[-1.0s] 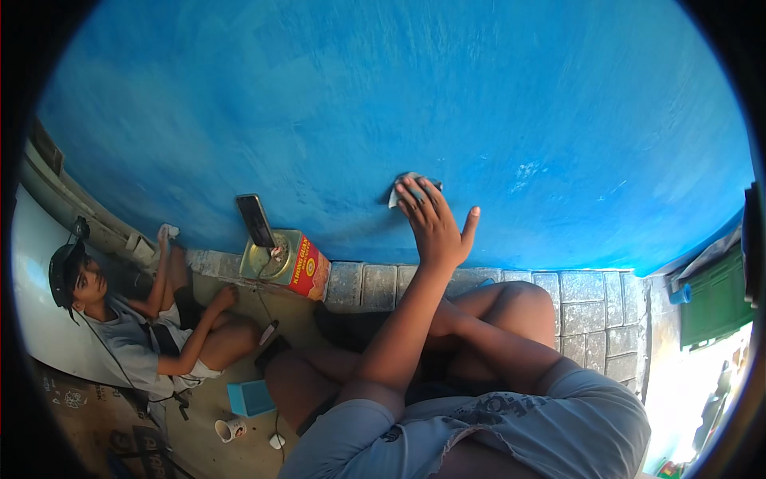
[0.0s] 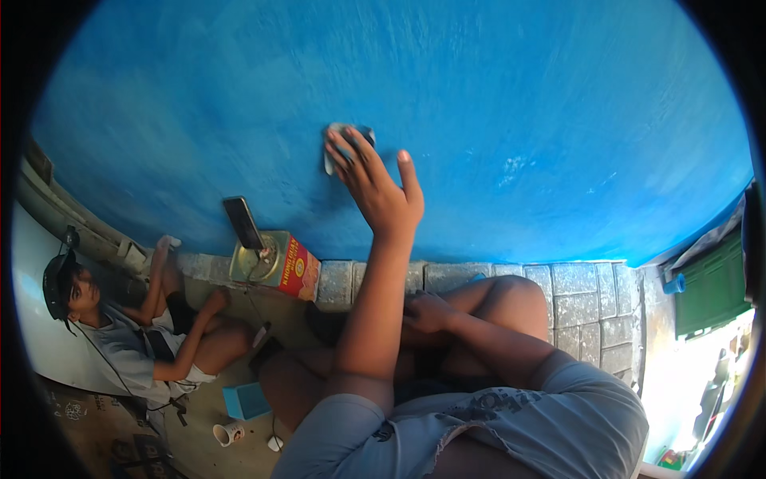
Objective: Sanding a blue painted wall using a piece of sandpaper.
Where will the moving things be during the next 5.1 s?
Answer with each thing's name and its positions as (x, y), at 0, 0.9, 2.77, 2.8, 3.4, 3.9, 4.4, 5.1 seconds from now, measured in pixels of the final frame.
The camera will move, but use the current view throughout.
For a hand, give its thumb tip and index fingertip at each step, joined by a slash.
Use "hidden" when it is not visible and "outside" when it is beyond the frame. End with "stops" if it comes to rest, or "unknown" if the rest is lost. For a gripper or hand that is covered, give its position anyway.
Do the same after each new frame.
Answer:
gray piece of sandpaper: (347, 145) (342, 212) (388, 312) (390, 312) (393, 313) (394, 319) (393, 317) (394, 312)
left hand: (406, 149)/(349, 126) (343, 240)/(339, 214) (382, 311)/(387, 304) (383, 311)/(388, 305) (385, 312)/(391, 304) (387, 314)/(391, 311) (386, 313)/(391, 306) (386, 311)/(389, 300)
right hand: (397, 317)/(403, 309) (395, 312)/(399, 305) (404, 299)/(403, 295) (404, 298)/(403, 295) (405, 294)/(405, 296) (399, 301)/(401, 305) (399, 303)/(397, 303) (402, 297)/(401, 298)

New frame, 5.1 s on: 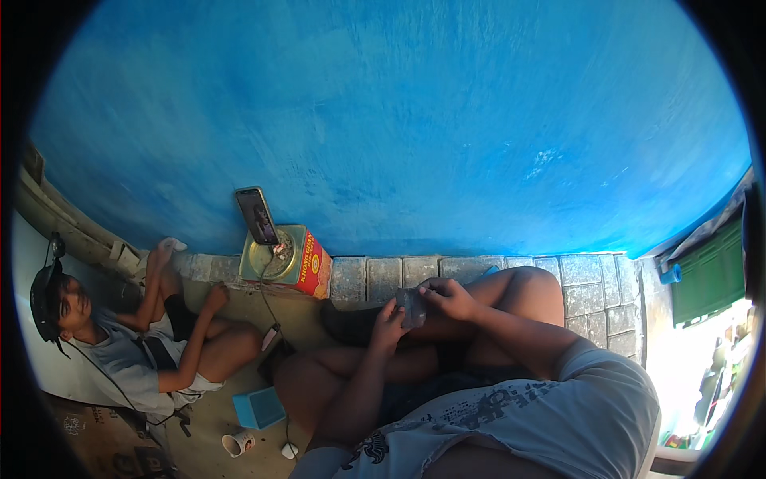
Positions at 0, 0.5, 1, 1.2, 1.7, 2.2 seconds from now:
gray piece of sandpaper: (412, 308) (411, 307) (412, 308) (412, 302) (415, 292) (416, 294)
right hand: (422, 291)/(419, 293) (424, 290)/(419, 290) (425, 296)/(424, 291) (425, 291)/(425, 288) (430, 282)/(432, 282) (434, 284)/(435, 282)

